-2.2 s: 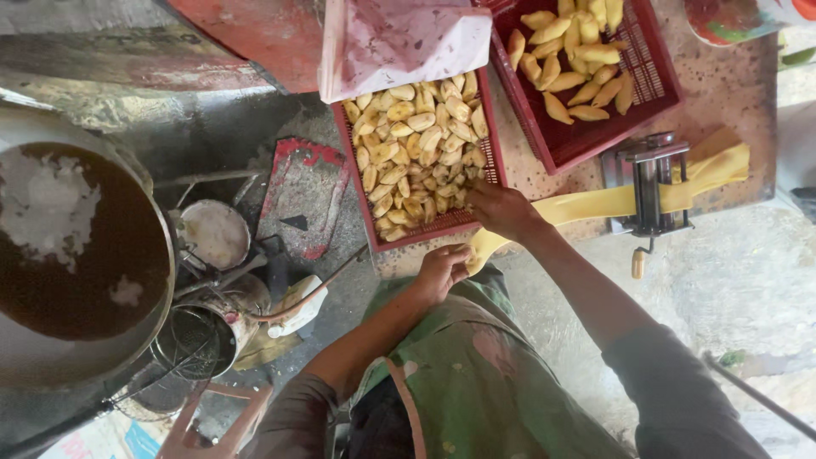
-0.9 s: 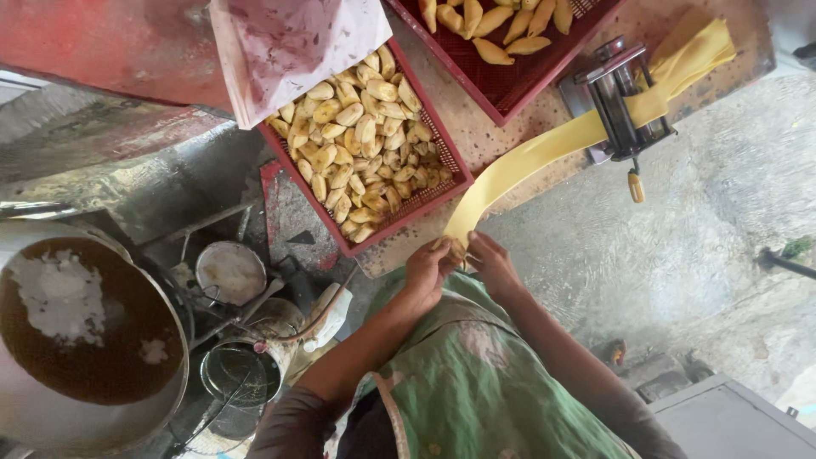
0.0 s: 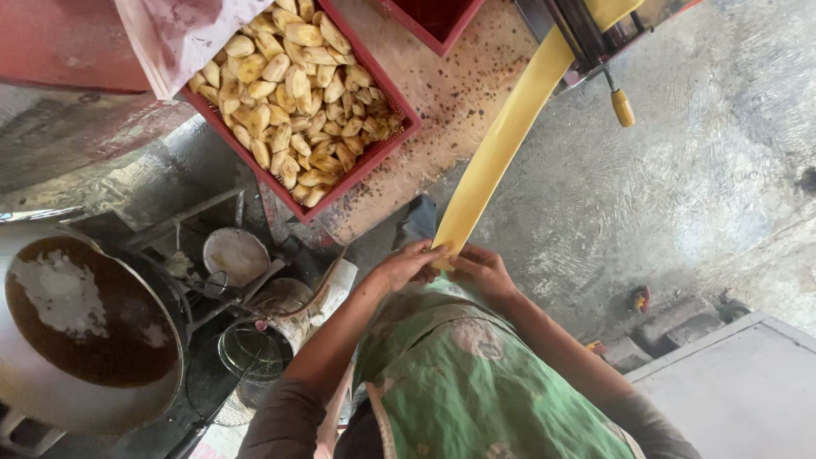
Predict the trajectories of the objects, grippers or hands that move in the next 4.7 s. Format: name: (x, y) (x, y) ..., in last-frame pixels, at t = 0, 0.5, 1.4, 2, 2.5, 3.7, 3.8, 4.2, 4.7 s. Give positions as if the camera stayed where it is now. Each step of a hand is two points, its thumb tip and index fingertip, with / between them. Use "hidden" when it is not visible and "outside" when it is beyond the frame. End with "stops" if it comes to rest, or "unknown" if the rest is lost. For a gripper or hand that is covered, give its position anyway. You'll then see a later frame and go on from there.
long yellow dough strip: (513, 125) (518, 130) (540, 92) (544, 77) (534, 70) (530, 67) (529, 66) (527, 63) (547, 59)
banana piece: (441, 260) (449, 269) (430, 247) hidden hidden hidden hidden hidden hidden
banana piece: hidden hidden hidden hidden (369, 118) (433, 174) (445, 173) (442, 178) (449, 183)
left hand: (444, 249)/(444, 257) (445, 250)/(458, 263) (421, 204)/(428, 238) (466, 200)/(464, 195) (431, 180)/(436, 177) (426, 174)/(438, 172) (426, 176)/(439, 173) (432, 170)/(444, 163) (436, 171)/(443, 167)
right hand: (457, 257)/(448, 256) (461, 263)/(456, 265) (479, 222)/(472, 229) (386, 149)/(377, 140) (380, 125)/(367, 119) (438, 177)/(438, 158) (434, 178)/(434, 158) (427, 186)/(422, 162) (413, 104)/(410, 88)

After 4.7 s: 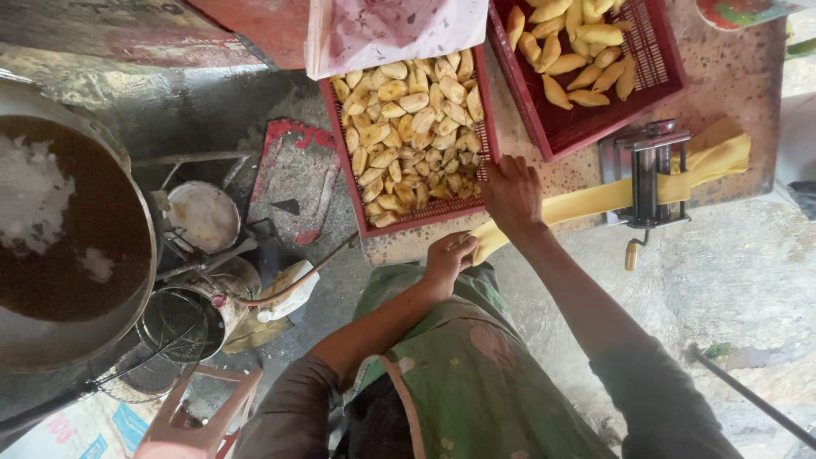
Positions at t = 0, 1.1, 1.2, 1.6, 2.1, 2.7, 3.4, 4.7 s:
long yellow dough strip: (599, 199) (599, 199) (594, 200) (562, 199) (565, 205) (578, 207) (575, 212) (587, 208)
banana piece: (477, 252) (480, 257) (475, 257) (468, 248) (457, 235) (456, 258) (459, 271) (454, 251)
left hand: (472, 239)/(475, 236) (473, 241)/(477, 238) (468, 243)/(471, 239) (439, 223)/(446, 222) (441, 226)/(447, 225) (451, 246)/(456, 244) (467, 262)/(465, 259) (473, 228)/(462, 242)
right hand: (488, 181)/(492, 168) (468, 176)/(469, 165) (453, 180)/(467, 166) (454, 183)/(454, 168) (468, 255)/(480, 249) (477, 257)/(470, 252) (472, 278)/(469, 266) (502, 249)/(488, 252)

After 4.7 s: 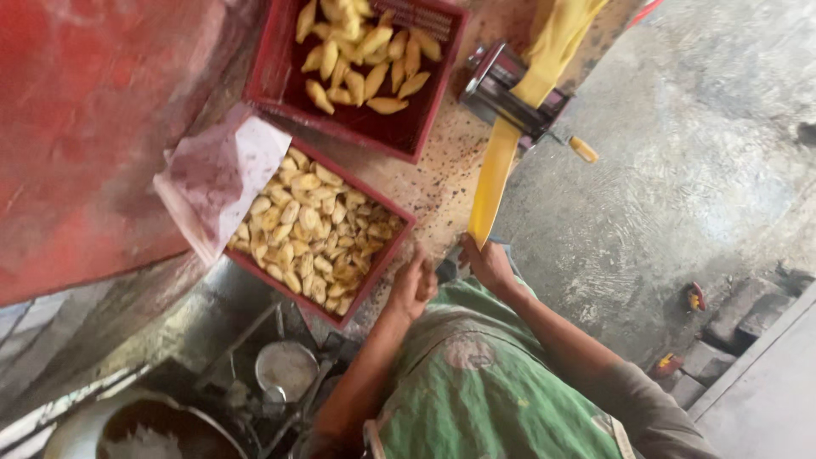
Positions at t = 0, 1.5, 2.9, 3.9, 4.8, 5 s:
long yellow dough strip: (502, 147) hidden (502, 106) (502, 120) (531, 76) (537, 69)
banana piece: hidden hidden (379, 199) (456, 208) (475, 184) (484, 157)
left hand: (422, 246)/(423, 263) (468, 187)/(466, 185) (479, 180)/(482, 177) (457, 215)/(452, 200) (475, 158)/(478, 188) (478, 142)/(489, 148)

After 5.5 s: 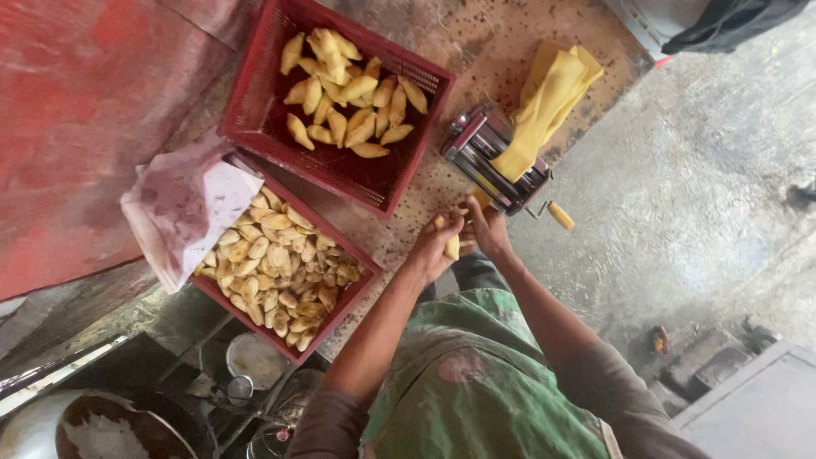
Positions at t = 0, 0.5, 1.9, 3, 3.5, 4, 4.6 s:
long yellow dough strip: (529, 140) (540, 111) (548, 108) (544, 101) (554, 79) (544, 103) (514, 119)
pasta machine crank with yellow handle: (561, 215) (561, 215) (604, 198) (553, 270) (605, 205) (572, 195) (528, 300)
banana piece: (450, 242) (367, 170) hidden hidden hidden hidden hidden
left hand: (460, 217)/(462, 219) (334, 138)/(358, 153) (565, 74)/(567, 72) (564, 42)/(567, 37) (572, 40)/(571, 28) (576, 59)/(564, 43) (449, 181)/(444, 179)
right hand: (472, 197)/(462, 202) (485, 249)/(470, 255) (577, 223)/(570, 206) (551, 269)/(534, 262) (577, 234)/(565, 223) (558, 215)/(549, 209) (528, 279)/(513, 274)

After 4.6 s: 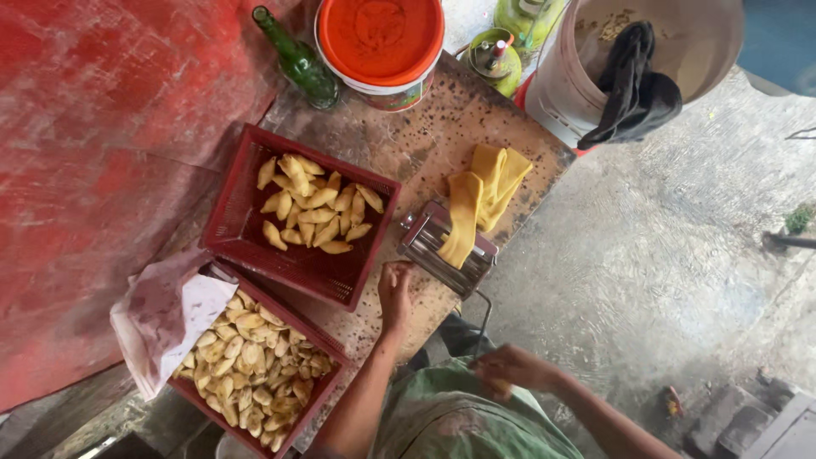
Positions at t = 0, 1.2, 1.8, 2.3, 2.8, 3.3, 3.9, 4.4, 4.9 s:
long yellow dough strip: (465, 210) (457, 235) (421, 288) (411, 319) (453, 243) (436, 275) (436, 265) stops
pasta machine crank with yellow handle: (497, 380) (496, 314) (514, 292) stops
banana piece: hidden hidden hidden hidden hidden hidden (332, 341) (332, 339) (406, 344)
left hand: (413, 269)/(409, 266) (399, 344)/(399, 325) (367, 400)/(367, 389) (341, 442)/(346, 414) (446, 282)/(436, 275) (412, 339)/(417, 338) (405, 333)/(409, 324) (399, 329)/(404, 320) (398, 342)/(409, 329)
right hand: (500, 356)/(487, 351) (500, 309)/(494, 303) (501, 298)/(511, 284) (411, 331)/(399, 329) (469, 226)/(472, 204) (424, 264)/(421, 238) (348, 342)/(345, 344) (340, 343)/(327, 339) (396, 357)/(390, 343)

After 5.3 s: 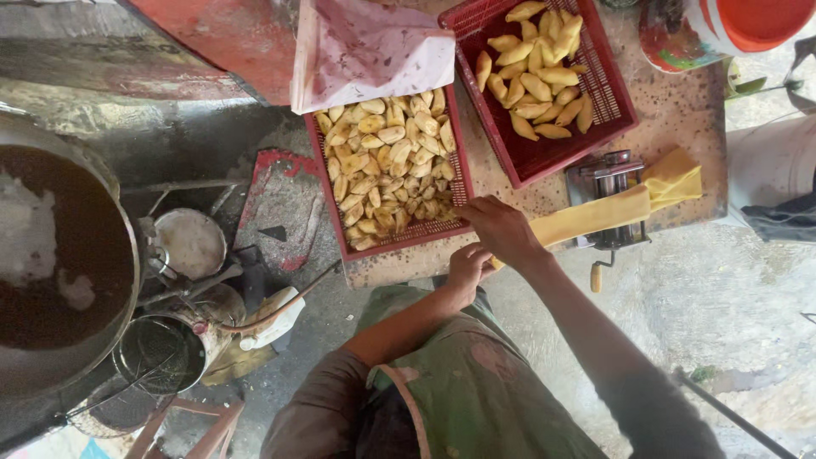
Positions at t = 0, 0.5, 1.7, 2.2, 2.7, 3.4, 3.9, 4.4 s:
long yellow dough strip: (599, 214) (599, 212) (599, 217) (583, 220) (584, 219) (592, 219) (587, 217) (600, 213)
banana piece: (495, 261) (494, 258) (491, 262) (474, 258) (476, 276) (496, 263) stops
left hand: (492, 247)/(495, 244) (494, 246)/(500, 245) (485, 255)/(488, 253) (471, 248)/(476, 253) (484, 265)/(483, 262) (505, 245)/(511, 250) (512, 234)/(501, 246) (509, 238)/(503, 243)
right hand: (478, 228)/(462, 213) (456, 215)/(443, 213) (501, 271)/(503, 260) (481, 261)/(478, 255) (500, 280)/(481, 272) (512, 263)/(489, 269) (513, 242)/(491, 241) (530, 247)/(509, 253)

